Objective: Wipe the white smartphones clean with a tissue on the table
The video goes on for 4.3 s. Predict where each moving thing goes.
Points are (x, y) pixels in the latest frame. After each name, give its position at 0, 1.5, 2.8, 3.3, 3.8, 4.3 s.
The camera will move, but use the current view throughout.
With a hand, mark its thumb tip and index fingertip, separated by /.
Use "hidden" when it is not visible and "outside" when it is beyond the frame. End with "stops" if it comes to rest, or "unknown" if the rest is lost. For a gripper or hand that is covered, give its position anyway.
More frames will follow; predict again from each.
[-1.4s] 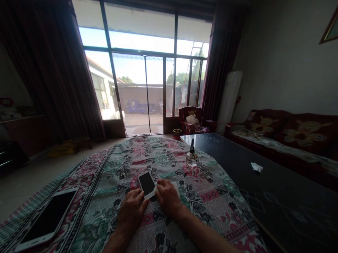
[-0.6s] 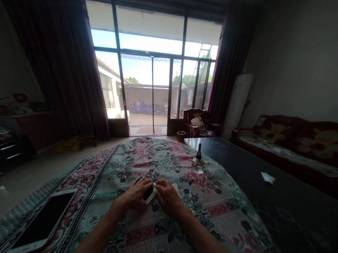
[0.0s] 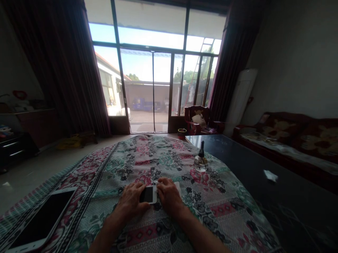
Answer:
white tissue: (177, 187) (174, 184) (175, 184) (175, 185) (155, 195) (150, 183)
left hand: (146, 204)/(147, 191) (147, 199)/(145, 189) (144, 216)/(142, 202) (150, 207)/(145, 201) stops
right hand: (159, 189)/(155, 191) (157, 187)/(153, 190) (158, 183)/(154, 184) (158, 186)/(153, 188) (159, 199)/(153, 201) (151, 186)/(149, 189)

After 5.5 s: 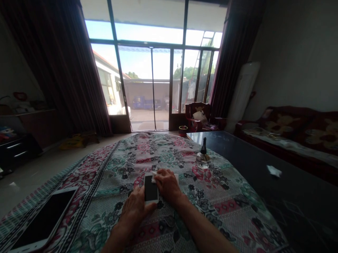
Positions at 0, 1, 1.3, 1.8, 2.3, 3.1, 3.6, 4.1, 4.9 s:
small white smartphone: (151, 188) (145, 189) (143, 189) (143, 185) (140, 188) (138, 184) (136, 184) (139, 198) (138, 193)
white tissue: (155, 178) (155, 174) (153, 178) (152, 179) (156, 170) (158, 167) (155, 168) (153, 171) (154, 171)
left hand: (153, 202)/(149, 193) (132, 204)/(139, 179) (132, 201)/(135, 176) (140, 192)/(133, 170) (130, 199)/(131, 174) (140, 194)/(142, 173) (139, 191)/(137, 175) (125, 186)/(126, 178) (137, 202)/(144, 181)
right hand: (157, 179)/(153, 180) (158, 176)/(154, 176) (154, 179)/(151, 181) (154, 181)/(149, 183) (161, 171)/(156, 171) (163, 174)/(157, 168) (161, 174)/(155, 170) stops

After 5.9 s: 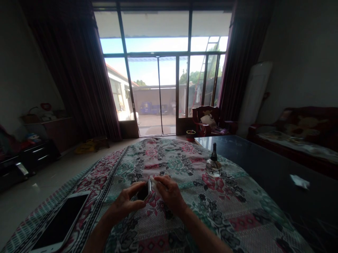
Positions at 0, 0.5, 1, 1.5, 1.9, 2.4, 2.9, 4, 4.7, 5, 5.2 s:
white tissue: (153, 180) (153, 185) (148, 188) (153, 183) (151, 185) (151, 181) (148, 185) (148, 186) (150, 185) (150, 186) (152, 182)
right hand: (158, 184)/(153, 180) (156, 186)/(151, 185) (153, 191)/(147, 190) (156, 184)/(151, 182) (152, 188)/(148, 186) (155, 183)/(152, 182) (151, 184)/(146, 183) (152, 187)/(147, 186) (153, 186)/(149, 185) (153, 186)/(148, 186) (155, 183)/(151, 184)

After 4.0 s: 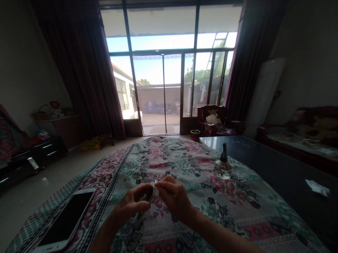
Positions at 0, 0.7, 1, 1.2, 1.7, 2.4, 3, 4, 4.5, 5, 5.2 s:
small white smartphone: (150, 193) (152, 194) (152, 194) (154, 194) (155, 196) (142, 204) (153, 201) (165, 187) (191, 188) (203, 180) (202, 180)
white tissue: (155, 186) (157, 186) (157, 186) (159, 183) (159, 183) (165, 181) hidden hidden hidden hidden hidden
left hand: (150, 204)/(156, 188) (151, 205)/(157, 188) (152, 205)/(158, 188) (154, 207)/(159, 190) (154, 210)/(161, 192) (150, 188)/(144, 186) (147, 216)/(150, 186) (154, 199)/(151, 180) (185, 198)/(189, 190) (197, 195)/(197, 177) (196, 194)/(197, 177)
right hand: (159, 188)/(154, 186) (160, 187)/(155, 186) (160, 187)/(155, 186) (162, 184)/(158, 184) (164, 183)/(159, 183) (167, 181)/(163, 181) (174, 178)/(170, 181) (173, 199)/(172, 184) (200, 202)/(198, 186) (205, 192)/(209, 179) (204, 193)/(209, 178)

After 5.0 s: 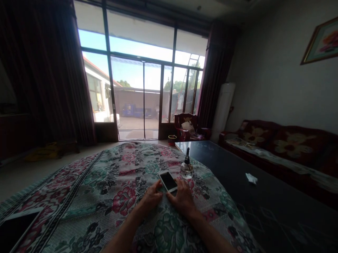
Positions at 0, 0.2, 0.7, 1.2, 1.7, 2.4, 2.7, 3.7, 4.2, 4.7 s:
large white smartphone: (15, 229) (15, 229) (15, 229) (15, 229) (15, 229) (15, 229) (15, 229) outside outside outside
left hand: (162, 196)/(164, 180) (161, 196)/(165, 179) (161, 196)/(166, 178) (153, 190)/(151, 177) (152, 189)/(152, 179) (161, 193)/(164, 177) (160, 193)/(159, 177) (10, 251)/outside outside outside
right hand: (169, 192)/(174, 180) (169, 193)/(174, 179) (169, 191)/(174, 178) (175, 195)/(171, 181) (176, 187)/(175, 178) (172, 191)/(174, 177) (172, 192)/(170, 179) (131, 193)/(122, 187) (47, 224)/(39, 206) (33, 223)/(22, 210)

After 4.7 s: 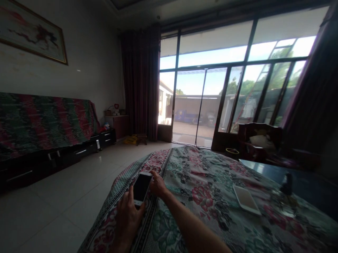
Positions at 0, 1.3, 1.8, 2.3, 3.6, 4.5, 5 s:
large white smartphone: (142, 188) (238, 213) (228, 205) (220, 203) (213, 200) (212, 199) (210, 198)
white tissue: hidden outside outside outside (203, 185) (197, 182) (198, 200)
left hand: (140, 198)/(132, 185) (212, 222)/(199, 194) (209, 223)/(198, 193) (208, 223)/(194, 199) (209, 222)/(198, 201) stops

